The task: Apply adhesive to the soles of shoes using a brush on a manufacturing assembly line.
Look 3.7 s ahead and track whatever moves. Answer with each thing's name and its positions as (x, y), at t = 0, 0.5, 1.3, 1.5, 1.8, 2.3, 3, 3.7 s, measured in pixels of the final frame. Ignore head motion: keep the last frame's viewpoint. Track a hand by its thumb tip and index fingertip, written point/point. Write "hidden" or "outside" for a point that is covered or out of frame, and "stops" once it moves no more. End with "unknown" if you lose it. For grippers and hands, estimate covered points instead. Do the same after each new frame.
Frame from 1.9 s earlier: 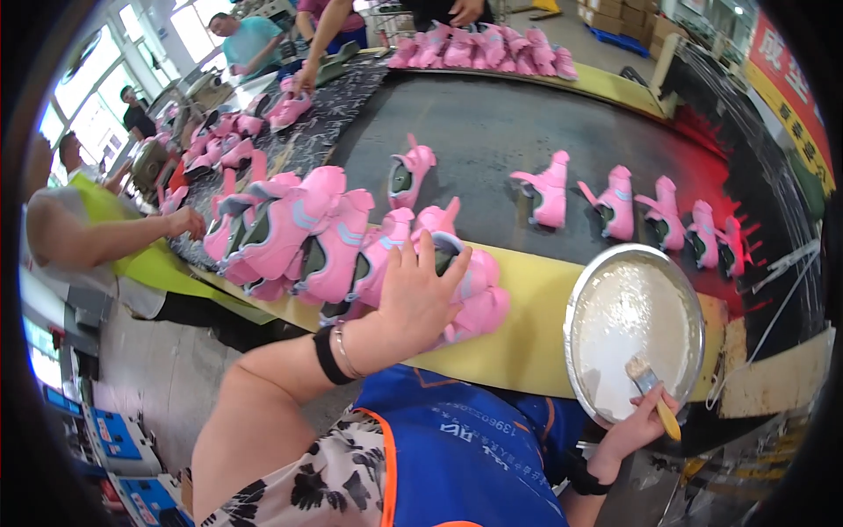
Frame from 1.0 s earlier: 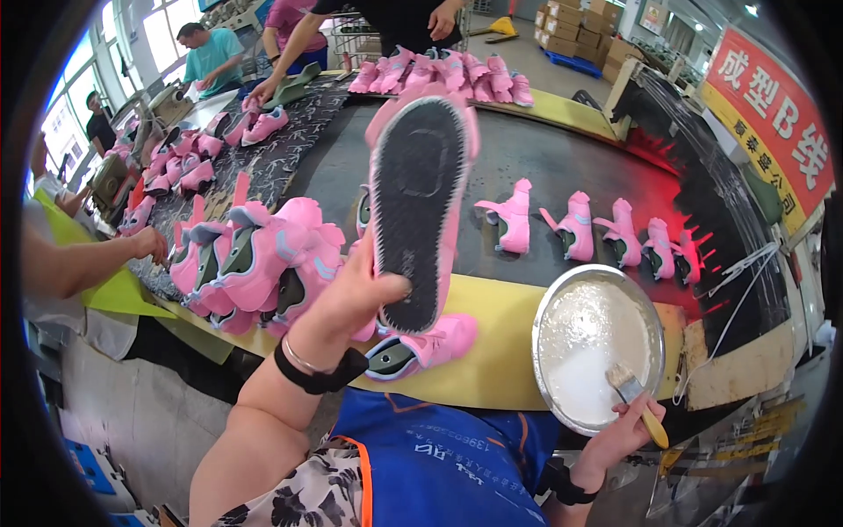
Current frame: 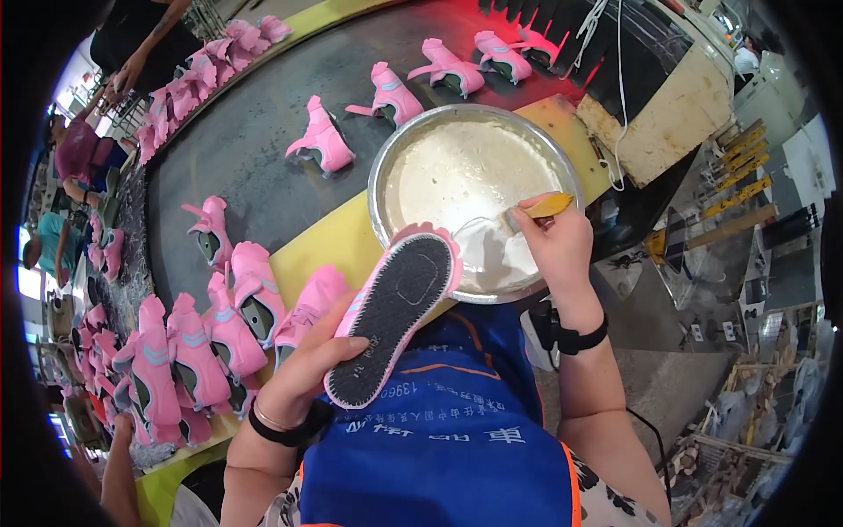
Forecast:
yellow-handled glue brush: (529, 213) (518, 258) (504, 231) (520, 224) (518, 230) (527, 231) (497, 248) (503, 177)
pink shoe: (393, 314) (425, 308) (410, 314) (404, 309) (404, 308) (408, 297) (401, 284) (397, 306)
left hand: (365, 341)/(383, 288) (395, 311)/(416, 291) (384, 324)/(409, 295) (379, 330)/(401, 288) (377, 334)/(395, 282) (393, 335)/(383, 267) (388, 316)/(377, 257) (374, 339)/(377, 272)
right hand: (513, 210)/(525, 205) (494, 268)/(497, 245) (485, 242)/(491, 229) (492, 228)/(502, 221) (492, 224)/(505, 228) (499, 217)/(511, 229) (473, 235)/(490, 250) (473, 171)/(489, 183)

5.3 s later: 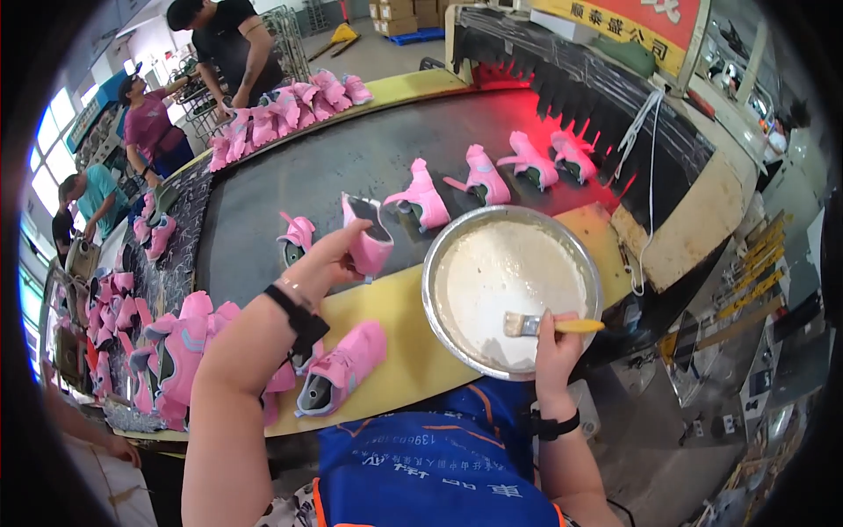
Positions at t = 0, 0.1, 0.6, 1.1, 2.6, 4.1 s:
yellow-handled glue brush: (549, 325) (551, 326) (555, 328) (559, 328) (558, 328) (566, 320)
pink shoe: (367, 235) (364, 229) (367, 217) (403, 204) stops
pink shoe: (341, 368) (341, 368) (341, 368) (341, 368) (381, 350) (411, 306)
pink shoe: (295, 240) (295, 240) (295, 240) (295, 240) (295, 240) (319, 230)
left hand: (368, 224)/(370, 237) (375, 223)/(355, 226) (377, 233)/(364, 212) (370, 359)/(342, 336) (397, 374)/(371, 335) (336, 223)/(322, 206)
right hand: (545, 313)/(548, 325) (548, 316)/(551, 328) (555, 316)/(553, 330) (561, 317)/(557, 328) (560, 315)/(558, 327) (569, 312)/(567, 320)

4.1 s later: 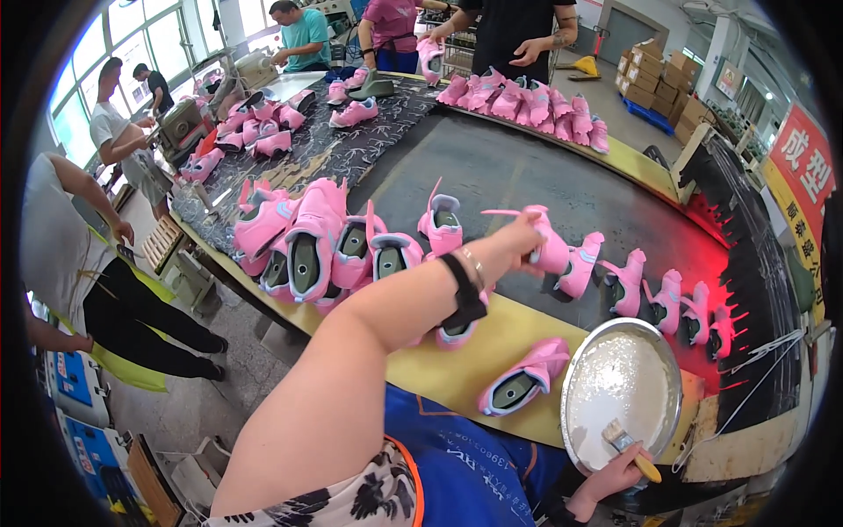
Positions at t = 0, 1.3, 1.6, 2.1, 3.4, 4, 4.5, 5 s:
yellow-handled glue brush: (631, 451) (633, 430) (640, 432) (649, 457) (653, 445) (638, 451) (635, 453) (681, 435)
pink shoe: (543, 241) (568, 347) (593, 402) (622, 432) (614, 421) (613, 408) (614, 404) (610, 418)
left hand: (548, 243)/(540, 218) (512, 367)/(534, 320) (549, 394)/(561, 370) (594, 418)/(592, 406) (565, 428)/(589, 385) (574, 417)/(589, 363) (577, 416)/(591, 362) (571, 423)/(590, 377)
right hand: (639, 446)/(631, 451) (634, 426)/(636, 430) (637, 426)/(640, 428) (636, 452)/(654, 446) (658, 431)/(654, 444) (641, 434)/(638, 445) (635, 437)/(632, 449) (679, 417)/(676, 426)

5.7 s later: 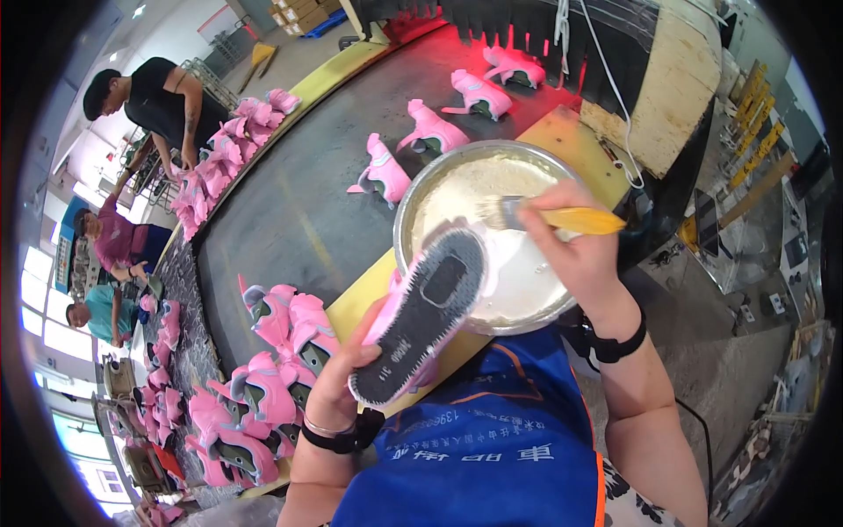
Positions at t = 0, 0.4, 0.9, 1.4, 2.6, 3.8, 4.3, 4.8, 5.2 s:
yellow-handled glue brush: (548, 216) (561, 258) (565, 256) (567, 252) (566, 238) (525, 255) (534, 247) stops
pink shoe: (421, 314) (326, 222) (340, 203) (359, 187) stops
pink shoe: (269, 311) (269, 311) (269, 311) (248, 303) (210, 314) (432, 324) (421, 332) (438, 340) (441, 334)
left hand: (368, 345)/(396, 297) (322, 219)/(328, 221) (355, 221)/(331, 209) (293, 302)/(269, 292) (251, 301)/(289, 280) (418, 334)/(445, 313) (408, 349)/(432, 318) (430, 371)/(432, 319) (440, 371)/(418, 307)
right hand: (522, 224)/(533, 218) (550, 248)/(558, 254) (558, 249)/(563, 252) (561, 247)/(565, 251) (553, 238)/(560, 234) (511, 269)/(510, 255) (511, 257)/(518, 250) (517, 247)/(531, 256) (515, 246)/(530, 257)

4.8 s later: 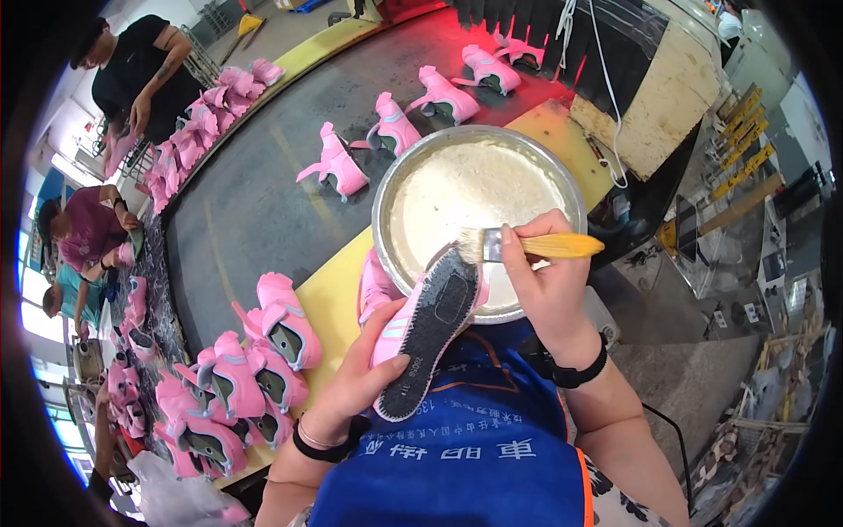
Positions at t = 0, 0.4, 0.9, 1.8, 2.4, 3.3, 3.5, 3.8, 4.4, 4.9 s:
yellow-handled glue brush: (527, 245) (526, 242) (526, 251) (522, 195) (509, 241) (552, 237) (545, 248) (544, 248) (549, 247) (552, 245)
pink shoe: (427, 329) (426, 318) (417, 305) (412, 319) (404, 310) (306, 237) (306, 206) (311, 191) (329, 174) (329, 174)
left hand: (407, 359)/(409, 305) (418, 360)/(395, 292) (406, 345)/(384, 279) (389, 358)/(382, 291) (400, 348)/(374, 280) (287, 264)/(313, 243) (301, 204)/(307, 204) (327, 198)/(293, 181) (346, 260)/(330, 246) (295, 318)/(253, 303)
right hand: (506, 236)/(519, 246) (504, 234)/(518, 246) (497, 242)/(512, 253) (488, 193)/(505, 201) (478, 237)/(494, 248) (542, 224)/(553, 229) (537, 236)/(547, 245) (534, 239)/(543, 248) (542, 237)/(549, 244) (548, 233)/(555, 241)

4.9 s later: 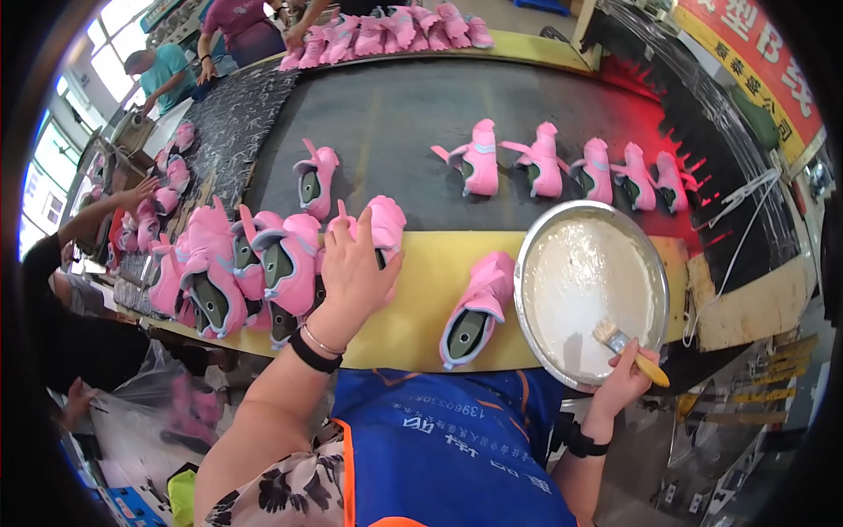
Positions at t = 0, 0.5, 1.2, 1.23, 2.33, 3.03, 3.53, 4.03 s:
yellow-handled glue brush: (630, 352) (627, 353) (622, 348) (621, 349) (629, 353) (617, 323) (651, 356) (645, 346)
pink shoe: (316, 180) (316, 180) (355, 148) (365, 143) (463, 249) (510, 315) (556, 349) (554, 348)
left hand: (399, 257)/(373, 214) (382, 128)/(354, 122) (352, 129)/(351, 135) (356, 121)/(361, 126) (442, 266)/(427, 218) (458, 348)/(477, 285) (538, 344)/(545, 328) (536, 339)/(541, 331)
right hand: (634, 342)/(633, 351) (629, 342)/(628, 351) (621, 338)/(620, 350) (620, 338)/(620, 350) (632, 341)/(632, 347) (601, 322)/(611, 322) (632, 352)/(649, 344) (628, 344)/(640, 340)

